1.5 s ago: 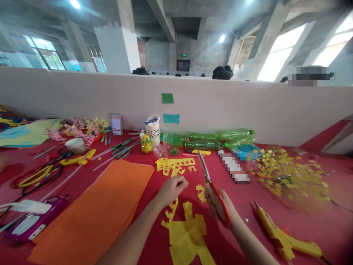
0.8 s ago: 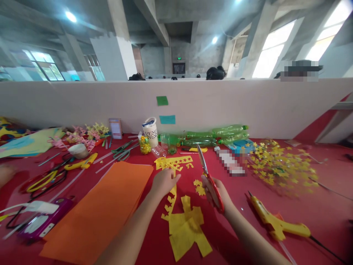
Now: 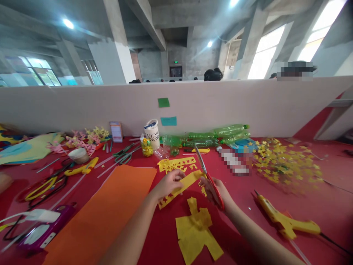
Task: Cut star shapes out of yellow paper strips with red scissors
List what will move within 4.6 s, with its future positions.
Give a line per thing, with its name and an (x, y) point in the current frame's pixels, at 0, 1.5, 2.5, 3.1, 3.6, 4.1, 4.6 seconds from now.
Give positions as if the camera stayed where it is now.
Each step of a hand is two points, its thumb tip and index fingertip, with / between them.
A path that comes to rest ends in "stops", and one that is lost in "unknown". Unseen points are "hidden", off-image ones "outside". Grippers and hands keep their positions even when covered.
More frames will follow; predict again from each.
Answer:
red-handled scissors: (210, 180) (202, 197) (203, 198) (203, 197) (201, 197) (200, 201) (200, 202)
yellow paper strip with a jagged end: (180, 188) (170, 194) (171, 194) (172, 194) (184, 191) stops
left hand: (184, 184)/(185, 179) (177, 172)/(178, 177) (177, 172)/(179, 177) (175, 171)/(175, 179) stops
right hand: (201, 179)/(206, 186) (194, 202)/(202, 212) (194, 199)/(201, 212) (194, 198)/(203, 210) (194, 198)/(201, 214) (190, 201)/(198, 216) (190, 203)/(197, 217)

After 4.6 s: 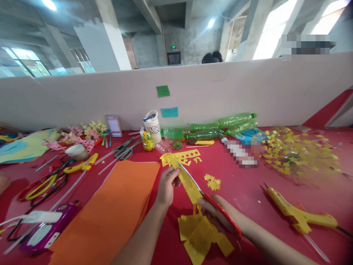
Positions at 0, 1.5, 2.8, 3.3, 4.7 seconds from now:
red-handled scissors: (208, 199) (210, 198) (210, 191) (207, 196) (207, 196)
yellow paper strip with a jagged end: (191, 188) (192, 186) (172, 165) (159, 169) (158, 172)
left hand: (180, 169)/(178, 176) (180, 169)/(177, 177) (181, 169)/(183, 175) (173, 165)/(177, 172) (176, 167)/(178, 173)
right hand: (198, 201)/(205, 214) (198, 199)/(209, 213) (202, 186)/(209, 207) (199, 196)/(207, 212) (199, 197)/(207, 213)

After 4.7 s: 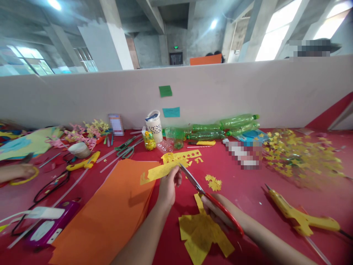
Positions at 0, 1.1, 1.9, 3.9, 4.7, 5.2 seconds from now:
yellow paper strip with a jagged end: (160, 172) (159, 170) (166, 187) (167, 187) (163, 152) (168, 152)
left hand: (178, 167)/(180, 172) (177, 166)/(179, 173) (179, 167)/(183, 177) (181, 170)/(185, 181) (172, 164)/(173, 170) (175, 164)/(175, 171)
right hand: (201, 197)/(208, 213) (200, 198)/(214, 210) (198, 197)/(203, 214) (196, 198)/(202, 216) (196, 201)/(208, 215) (197, 205)/(210, 215)

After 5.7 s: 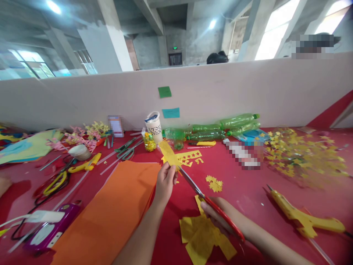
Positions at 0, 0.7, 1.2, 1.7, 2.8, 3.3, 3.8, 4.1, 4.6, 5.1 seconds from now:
yellow paper strip with a jagged end: (169, 155) (169, 155) (171, 156) (171, 157) (172, 157) (172, 157) (166, 161) (166, 167) (168, 172) (165, 170)
left hand: (176, 166)/(175, 173) (176, 166)/(176, 174) (177, 167)/(178, 172) (177, 167)/(179, 172) (178, 167)/(179, 172) (178, 167)/(180, 171) (179, 169)/(180, 173) (181, 170)/(183, 175) (183, 170)/(186, 178) (182, 169)/(185, 179)
right hand: (198, 206)/(211, 216) (199, 203)/(210, 216) (201, 201)/(213, 212) (201, 198)/(213, 210) (200, 201)/(214, 212) (202, 202)/(214, 212) (205, 202)/(206, 212) (204, 198)/(213, 214) stops

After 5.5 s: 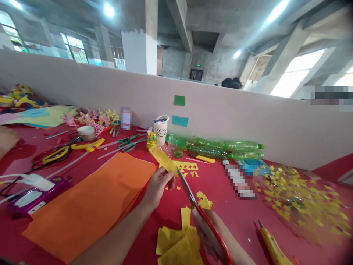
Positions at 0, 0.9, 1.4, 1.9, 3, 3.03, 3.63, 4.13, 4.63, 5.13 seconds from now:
red-handled scissors: (200, 210) (202, 221) (201, 220) (203, 221) stops
yellow paper strip with a jagged end: (163, 159) (178, 163) (183, 168) (185, 174) (185, 176) (185, 176) (183, 175) (181, 175) (182, 177) (182, 177)
left hand: (173, 172)/(173, 179) (177, 176)/(177, 181) (179, 177)/(179, 185) (179, 180)/(178, 188) (179, 180)/(176, 189) (179, 180)/(176, 189) (179, 180)/(176, 190) (180, 183)/(179, 193) (178, 183)/(173, 193) (177, 184)/(172, 192)
right hand: (191, 206)/(200, 227) (197, 222)/(199, 238) (192, 224)/(201, 240) (196, 227)/(201, 242) (195, 224)/(208, 240) (195, 224)/(208, 239) (195, 224)/(208, 239) (200, 224)/(203, 241) (199, 227)/(205, 242) (197, 223)/(209, 242)

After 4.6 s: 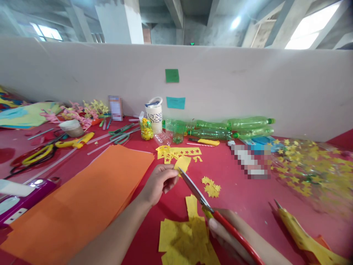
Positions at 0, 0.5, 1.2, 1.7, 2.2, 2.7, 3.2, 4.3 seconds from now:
yellow paper strip with a jagged end: (182, 164) (183, 164) (182, 162) (180, 161) (181, 162) (196, 165) (197, 169) (205, 183)
left hand: (178, 171)/(173, 183) (177, 172)/(171, 182) (179, 170)/(178, 183) (181, 172)/(180, 185) (179, 172)/(177, 185) (176, 166)/(177, 175) stops
right hand: (208, 224)/(218, 239) (205, 216)/(221, 236) (210, 221)/(207, 235) (211, 219)/(204, 232) (206, 219)/(222, 235) (206, 218)/(207, 235) (204, 220)/(213, 239) (203, 225)/(215, 241)

